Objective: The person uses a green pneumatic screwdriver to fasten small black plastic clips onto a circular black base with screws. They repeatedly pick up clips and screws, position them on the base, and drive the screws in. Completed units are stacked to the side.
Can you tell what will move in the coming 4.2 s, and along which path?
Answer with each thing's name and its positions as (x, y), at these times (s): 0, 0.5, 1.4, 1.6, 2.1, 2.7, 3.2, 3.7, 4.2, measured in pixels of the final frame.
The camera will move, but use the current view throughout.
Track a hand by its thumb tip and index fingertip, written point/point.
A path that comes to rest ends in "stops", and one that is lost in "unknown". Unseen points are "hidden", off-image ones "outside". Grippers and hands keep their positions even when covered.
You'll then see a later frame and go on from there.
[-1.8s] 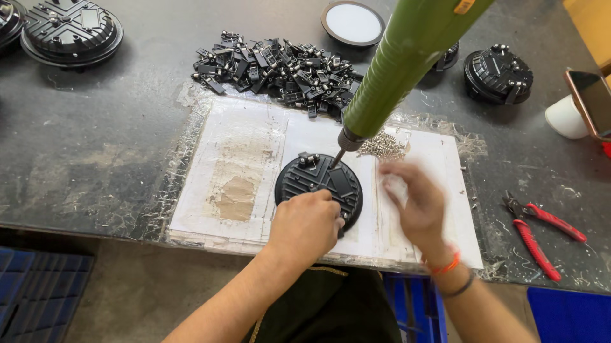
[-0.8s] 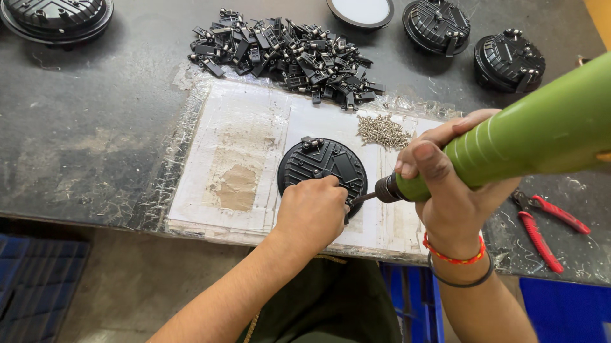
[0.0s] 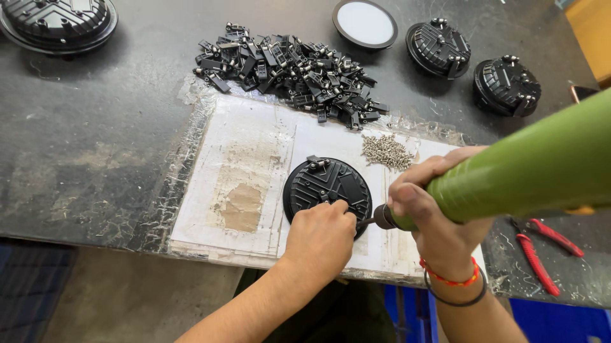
green pneumatic screwdriver: (516, 173) (520, 92) (393, 64) (393, 64) (393, 64) (409, 69) (539, 155) (526, 158) (519, 169)
left hand: (348, 230)/(344, 236) (344, 233)/(332, 201) (347, 236)/(333, 210) stops
right hand: (403, 186)/(445, 166) (449, 172)/(436, 142) (408, 178)/(408, 171) (408, 180)/(411, 174) (353, 231)/(353, 224) (386, 88)/(400, 50) (442, 167)/(465, 158) (434, 174)/(461, 157) (443, 177)/(470, 158)

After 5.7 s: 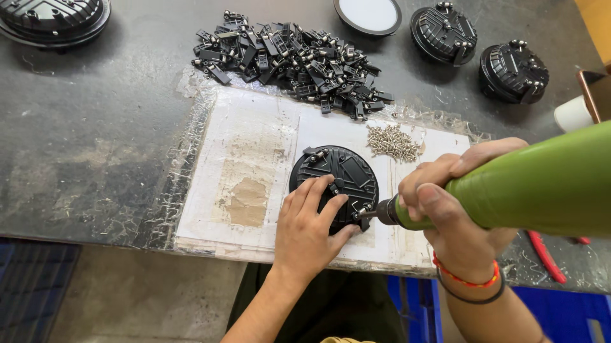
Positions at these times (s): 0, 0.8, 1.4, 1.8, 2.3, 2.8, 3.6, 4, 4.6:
green pneumatic screwdriver: (525, 186) (444, 52) stops
round black lamp base: (334, 188) (334, 234) (344, 250) (365, 274) (497, 200) (372, 19) outside stops
black spring clip: (362, 215) (362, 215) (361, 267) (361, 286) hidden hidden hidden hidden hidden
left hand: (354, 231)/(343, 198) (328, 273)/(335, 232) (316, 270)/(340, 235) (313, 279)/(338, 248) (307, 213)/(297, 198) (302, 210)/(295, 207) (310, 211)/(302, 210) (321, 203)/(313, 203) outside
right hand: (427, 186)/(469, 167) (381, 252)/(393, 215) (356, 293)/(358, 249) (386, 315)/(386, 253) (492, 215)/(503, 186) (384, 38)/(380, 7) (346, 39)/outside (403, 131)/(407, 104) (415, 192)/(417, 187)

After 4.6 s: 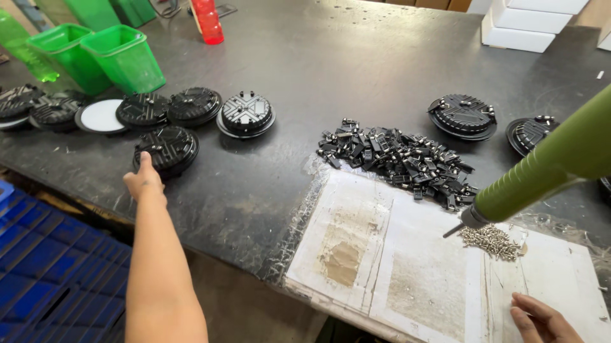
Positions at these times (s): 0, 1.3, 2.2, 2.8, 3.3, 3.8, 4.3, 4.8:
green pneumatic screwdriver: (559, 157) (559, 157) (586, 174) outside (609, 212) (608, 224) (592, 205) outside
round black lamp base: (166, 150) (335, 236) (391, 241) (401, 260) (402, 261) (402, 259) stops
left hand: (144, 139)/(136, 166) (317, 243)/(311, 239) (394, 213)/(381, 195) (400, 230)/(399, 222) (400, 230)/(400, 223) (401, 229)/(404, 221) (401, 229)/(403, 223) (397, 177)/(400, 165)
right hand: (516, 306)/(519, 300) (495, 311)/(496, 300) (463, 219)/(479, 192) (485, 237)/(503, 225) (482, 234)/(506, 220) (470, 245)/(496, 228) (452, 242)/(474, 223) (513, 279)/(524, 245)

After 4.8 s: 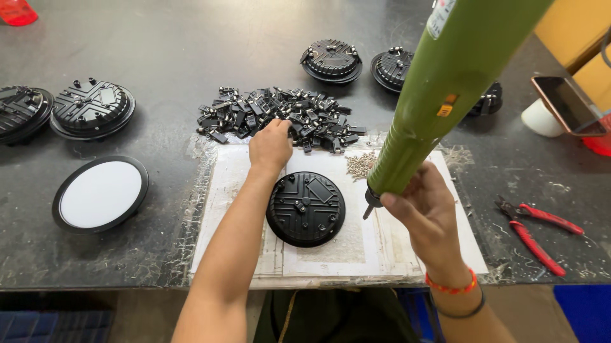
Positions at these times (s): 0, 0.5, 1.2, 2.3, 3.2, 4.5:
green pneumatic screwdriver: (444, 86) (374, 99) stops
black spring clip: hidden (331, 231) (331, 256) (329, 262) (330, 239) hidden
left hand: (292, 134)/(292, 122) (320, 232)/(325, 227) (325, 258)/(324, 247) (315, 264)/(322, 270) (326, 230)/(309, 229) (319, 223)/(321, 220)
right hand: (386, 196)/(390, 163) (381, 257)/(381, 234) (341, 262)/(338, 249) (343, 265)/(337, 263) (326, 249)/(343, 247) (374, 216)/(367, 210)

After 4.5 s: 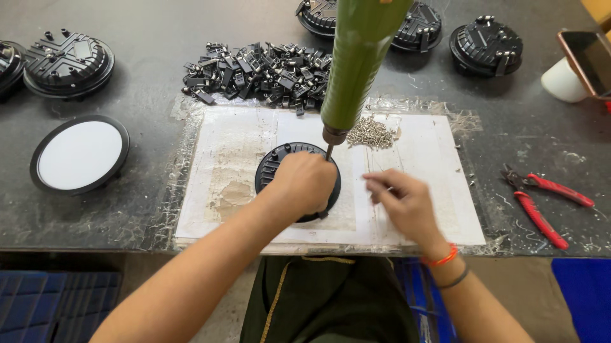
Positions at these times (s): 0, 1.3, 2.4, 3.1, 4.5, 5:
green pneumatic screwdriver: (358, 52) (358, 52) (464, 73) (462, 86) (403, 30) (403, 30)
left hand: (313, 191)/(315, 188) (328, 207)/(318, 207) (331, 208)/(320, 208) (333, 210)/(320, 209) (334, 209)/(315, 181) (336, 211)/(316, 181)
right hand: (371, 185)/(363, 178) (341, 201)/(336, 197) (361, 120)/(377, 114) (350, 141)/(366, 133) (383, 169)/(386, 161) (388, 172)/(384, 168)

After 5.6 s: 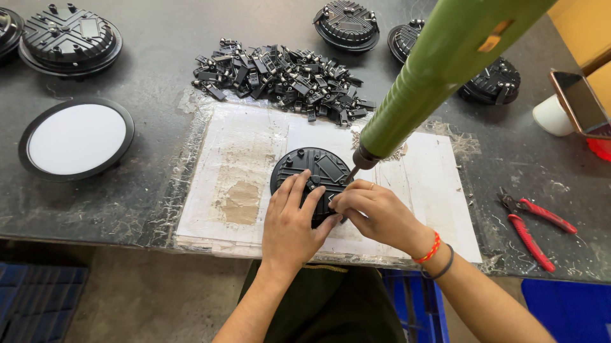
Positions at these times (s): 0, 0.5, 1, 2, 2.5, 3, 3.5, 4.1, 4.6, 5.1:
green pneumatic screwdriver: (439, 62) (439, 62) (483, 96) (469, 116) (458, 135) (457, 69) outside stops
round black lamp base: (311, 187) (313, 186) (313, 187) (313, 186) (314, 188) (314, 186) (314, 200) (316, 179) (307, 178) (307, 179)
left hand: (335, 216)/(320, 188) (338, 218)/(320, 189) (338, 218)/(322, 188) (340, 220)/(322, 190) (342, 223)/(325, 193) (338, 218)/(320, 188) (349, 220)/(309, 189) (303, 182)/(287, 165) (287, 100)/(278, 102) (277, 113)/(261, 97)
right hand: (342, 211)/(339, 208) (372, 142)/(400, 124) (383, 130)/(401, 125) (373, 150)/(391, 141) (361, 172)/(389, 157) (452, 134)/(390, 123) (339, 206)/(343, 184) (351, 180)/(346, 158) (321, 232)/(318, 204) (320, 240)/(319, 215)

